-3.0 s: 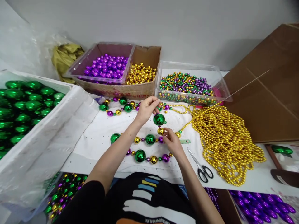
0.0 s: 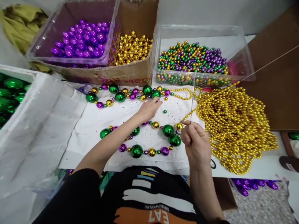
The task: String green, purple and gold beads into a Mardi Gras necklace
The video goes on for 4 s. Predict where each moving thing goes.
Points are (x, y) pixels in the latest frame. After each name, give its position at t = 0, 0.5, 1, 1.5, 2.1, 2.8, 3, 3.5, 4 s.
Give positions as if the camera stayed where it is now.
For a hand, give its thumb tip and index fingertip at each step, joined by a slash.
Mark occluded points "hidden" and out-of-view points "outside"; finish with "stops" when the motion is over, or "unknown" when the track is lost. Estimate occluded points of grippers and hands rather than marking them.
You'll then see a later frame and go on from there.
long thin beading needle: (193, 101) (189, 105) (183, 111) (163, 121) (150, 121) (159, 122) (169, 116) (156, 123) (154, 124)
small gold bead: (166, 99) (166, 99) (159, 101) (148, 104) (141, 105) (157, 117) (170, 131) (161, 136) (161, 138)
medium purple bead: (151, 106) (151, 106) (151, 106) (151, 106) (151, 106) (151, 106) (153, 107) (148, 104) (145, 104)
left hand: (155, 107)/(161, 106) (155, 108)/(162, 108) (165, 102)/(168, 102) (147, 103)/(149, 101) (141, 106)/(141, 102) (151, 115)/(152, 104) (149, 109)/(156, 105) (145, 100)/(148, 103) (141, 100)/(145, 103)
right hand: (189, 123)/(183, 122) (188, 126)/(182, 125) (184, 127)/(178, 127) (167, 136)/(161, 131) (159, 141)/(155, 136) (162, 135)/(160, 137) (168, 134)/(166, 134) (162, 142)/(159, 139) (161, 143)/(158, 142)

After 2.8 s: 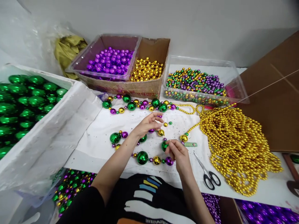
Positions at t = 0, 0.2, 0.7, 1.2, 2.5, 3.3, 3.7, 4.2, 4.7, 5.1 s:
long thin beading needle: (167, 129) (176, 126) (164, 130) (162, 132) (176, 126) (165, 132) (164, 132) (162, 132) (164, 131) (170, 120)
small gold bead: (165, 124) (177, 139) (168, 143) (168, 144) (177, 142) (170, 148) (169, 147) (167, 148) (166, 140) (174, 136)
medium purple bead: (159, 116) (161, 117) (158, 113) (155, 113) (176, 135) (168, 141) (167, 141) (165, 141) (164, 134) (172, 130)
small green bead: (171, 123) (171, 123) (171, 123) (171, 123) (171, 122) (161, 115) (159, 115) (157, 116) (162, 125) (171, 124)
left hand: (161, 123)/(162, 114) (157, 118)/(164, 116) (156, 109)/(158, 113) (153, 109)/(156, 112) (171, 121)/(171, 121) (162, 115)/(163, 113) (159, 116)/(160, 113) (157, 116)/(158, 114) (163, 125)/(163, 123) (171, 114)/(170, 115)
right hand: (170, 141)/(167, 143) (175, 142)/(172, 142) (169, 148)/(166, 146) (168, 150)/(165, 148) (175, 147)/(173, 147) (170, 153)/(168, 153) (169, 153)/(167, 154) (167, 152)/(165, 154) (165, 143)/(166, 141) (175, 135)/(174, 130)

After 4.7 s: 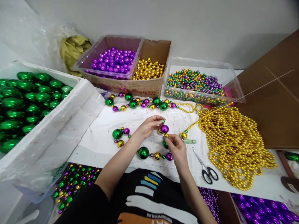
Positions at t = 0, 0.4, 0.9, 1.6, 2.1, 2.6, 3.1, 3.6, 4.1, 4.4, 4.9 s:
long thin beading needle: (164, 127) (171, 116) (182, 107) (197, 106) (204, 104) (209, 102) (200, 103) (197, 103) (198, 104) (198, 105) (211, 110)
small gold bead: (166, 136) (174, 132) hidden hidden hidden hidden hidden hidden hidden hidden hidden
medium purple bead: (164, 129) (172, 126) (172, 125) (164, 132) (169, 131) (177, 130) (174, 132) (174, 132) (175, 132) (175, 133) (171, 134)
small green bead: (163, 122) (171, 121) (176, 120) hidden hidden hidden hidden hidden hidden hidden hidden
left hand: (164, 121)/(164, 119) (172, 110)/(170, 111) (182, 104)/(182, 101) (177, 126)/(174, 131) (177, 126)/(179, 127) (183, 124)/(183, 125) (176, 122)/(176, 123) (181, 126)/(180, 126) (182, 127)/(180, 129) (180, 127)/(179, 128) (176, 128)/(173, 129)
right hand: (166, 138)/(166, 137) (175, 130)/(174, 127) (178, 115)/(176, 117) (177, 118)/(176, 121) (182, 118)/(180, 120) (184, 120)/(183, 123) (179, 122)/(177, 124) (180, 122)/(177, 122) (181, 124)/(178, 123) (180, 124)/(177, 123) (180, 124)/(177, 126)

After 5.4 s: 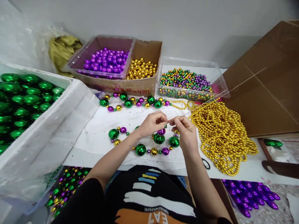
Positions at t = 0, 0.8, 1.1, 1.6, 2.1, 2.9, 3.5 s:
long thin beading needle: (201, 105) (185, 104) (188, 107) (189, 106) (188, 107) (190, 104) (224, 37)
medium purple bead: (161, 131) (170, 136) (169, 133) (169, 135) (166, 136) (170, 134) (170, 126)
small green bead: (165, 126) (172, 132) (173, 131) (169, 132) (166, 133) hidden hidden
left hand: (167, 124)/(165, 124) (166, 124)/(166, 124) (161, 120)/(160, 121) (172, 132)/(168, 128) (164, 125)/(162, 127) (130, 108)/(134, 113) (179, 112)/(177, 109)
right hand: (174, 119)/(172, 123) (170, 121)/(170, 125) (170, 120)/(169, 123) (170, 122)/(169, 124) (168, 123)/(166, 125) (170, 120)/(170, 123) (181, 70)/(183, 79)

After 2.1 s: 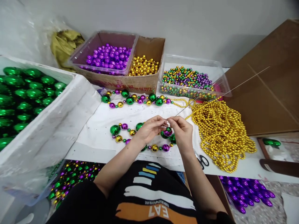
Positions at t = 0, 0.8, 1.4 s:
long thin beading needle: (191, 103) (193, 100) (233, 30)
medium purple bead: (168, 132) (172, 130) (174, 120)
left hand: (167, 121)/(164, 123) (135, 102)/(137, 107) (183, 107)/(181, 104)
right hand: (170, 119)/(168, 121) (172, 116)/(172, 119) (188, 64)/(188, 73)

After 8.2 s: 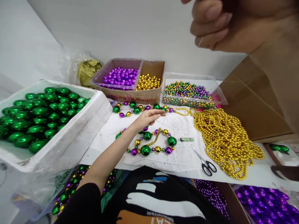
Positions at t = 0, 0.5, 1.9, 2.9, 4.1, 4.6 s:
left hand: (162, 116)/(165, 114) (161, 119)/(161, 121) (167, 123)/(164, 128) (157, 124)/(159, 123) (170, 123)/(166, 129) (161, 131)/(165, 132)

